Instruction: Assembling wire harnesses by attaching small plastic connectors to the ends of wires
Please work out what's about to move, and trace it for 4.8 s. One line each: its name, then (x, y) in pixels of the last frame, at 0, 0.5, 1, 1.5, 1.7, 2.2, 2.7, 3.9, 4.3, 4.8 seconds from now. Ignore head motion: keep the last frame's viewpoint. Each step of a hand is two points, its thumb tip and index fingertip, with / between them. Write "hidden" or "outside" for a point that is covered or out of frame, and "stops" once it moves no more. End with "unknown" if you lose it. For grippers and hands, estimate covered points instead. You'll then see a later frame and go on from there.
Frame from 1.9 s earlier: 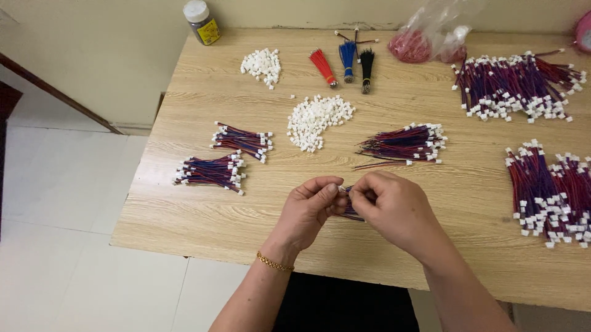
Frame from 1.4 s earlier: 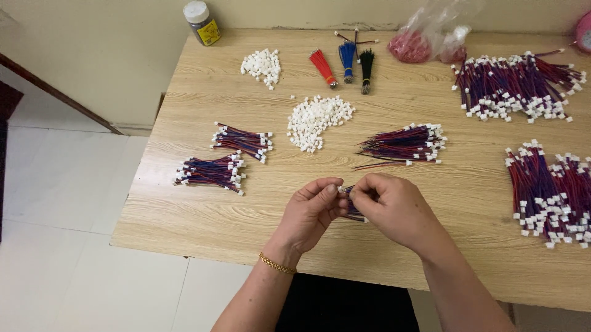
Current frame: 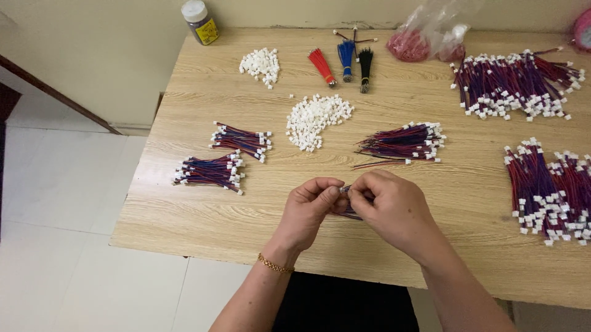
red, blue and black wire set: (380, 163) (380, 163) (380, 163) (382, 161) (378, 158) (374, 176) (368, 184) (374, 176) (352, 185) (352, 182)
left hand: (336, 189)/(340, 185) (337, 187)/(342, 183) (338, 187)/(341, 182) (324, 189)/(325, 183) (324, 187)/(326, 179) (381, 183)/(381, 167) (372, 191)/(381, 177) (334, 181)/(338, 184) (349, 188)/(349, 189) (337, 185)/(340, 183)
right hand: (353, 193)/(355, 196) (351, 189)/(353, 194) (348, 187)/(349, 188) (401, 169)/(406, 160) (400, 170)/(400, 164) (384, 180)/(388, 171) (380, 185)/(385, 172) (414, 165)/(411, 164) (355, 186)/(356, 183) (358, 185)/(359, 186)

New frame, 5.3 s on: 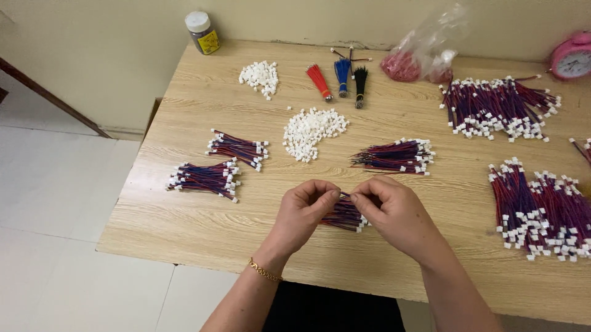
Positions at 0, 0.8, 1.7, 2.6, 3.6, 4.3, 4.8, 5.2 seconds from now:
left hand: (339, 195)/(339, 194) (333, 194)/(335, 195) (334, 191)/(330, 182) (332, 190)/(321, 179) (296, 174)/(292, 169) (309, 161)/(305, 158) (328, 193)/(324, 188) (325, 199)/(330, 191)
right hand: (354, 197)/(352, 198) (354, 199)/(345, 194) (350, 191)/(350, 190) (343, 195)/(338, 194) (349, 199)/(347, 198) (357, 194)/(354, 195) (349, 203)/(347, 203) (347, 210)/(344, 210)

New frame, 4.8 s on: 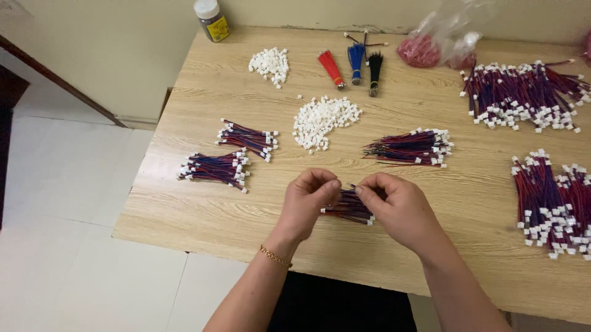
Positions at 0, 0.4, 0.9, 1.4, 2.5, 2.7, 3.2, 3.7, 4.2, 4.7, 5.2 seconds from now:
small white plastic connector: (336, 181) (341, 191) (341, 191) (345, 192) (346, 190) hidden hidden hidden hidden hidden hidden
red, blue and black wire set: hidden hidden hidden hidden hidden hidden (406, 163) (399, 164) (387, 170) (370, 193) (375, 179)
left hand: (338, 184)/(334, 179) (334, 191)/(340, 182) (336, 193)/(340, 183) (340, 195)/(342, 187) (343, 194)/(345, 188) (327, 185)/(326, 179) (319, 192)/(321, 185) (318, 191)/(321, 183) (374, 187)/(370, 155) (373, 194)/(379, 193) (336, 186)/(339, 184)
right hand: (360, 195)/(358, 195) (357, 202)/(354, 202) (355, 203)/(354, 205) (356, 199)/(358, 203) (353, 196)/(351, 198) (386, 174)/(383, 168) (429, 169)/(436, 157) (414, 166)/(416, 161) (410, 179)/(410, 179) (384, 202)/(388, 186) (413, 177)/(418, 169)

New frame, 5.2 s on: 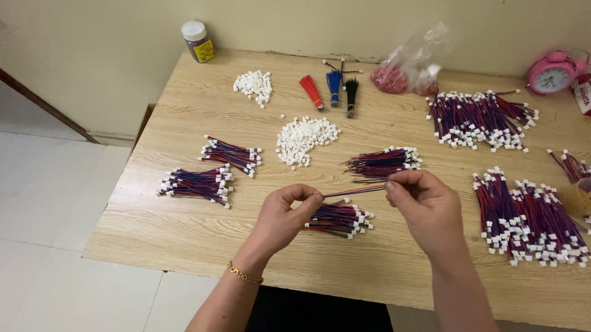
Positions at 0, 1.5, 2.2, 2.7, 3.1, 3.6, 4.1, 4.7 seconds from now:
red, blue and black wire set: (355, 192) (333, 196) (334, 196) (331, 200) (328, 197) (328, 195) (329, 198) (324, 200)
right hand: (388, 190)/(392, 182) (339, 200)/(338, 203) (338, 200)/(338, 204) (336, 201)/(333, 203) (333, 199)/(331, 197) (334, 198)/(332, 197) (333, 201)/(332, 202) (328, 203)/(325, 202)

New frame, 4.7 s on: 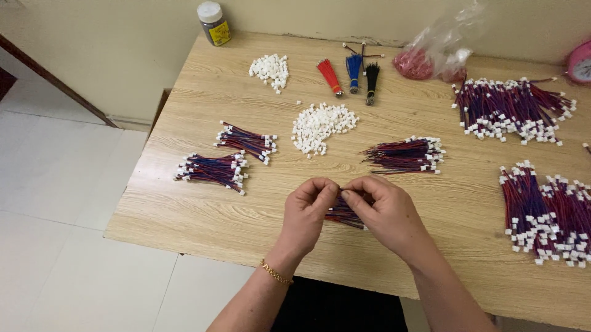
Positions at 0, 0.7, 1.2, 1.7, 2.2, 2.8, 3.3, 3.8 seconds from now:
red, blue and black wire set: (342, 190) (349, 178) (351, 181) (349, 196) stops
left hand: (333, 187)/(336, 190) (318, 166)/(311, 160) (313, 159)/(309, 158) (335, 200)/(333, 194) stops
right hand: (346, 194)/(343, 193) (349, 181)/(348, 182) (352, 183)/(352, 187) (355, 201)/(351, 202) (354, 207)/(351, 209) stops

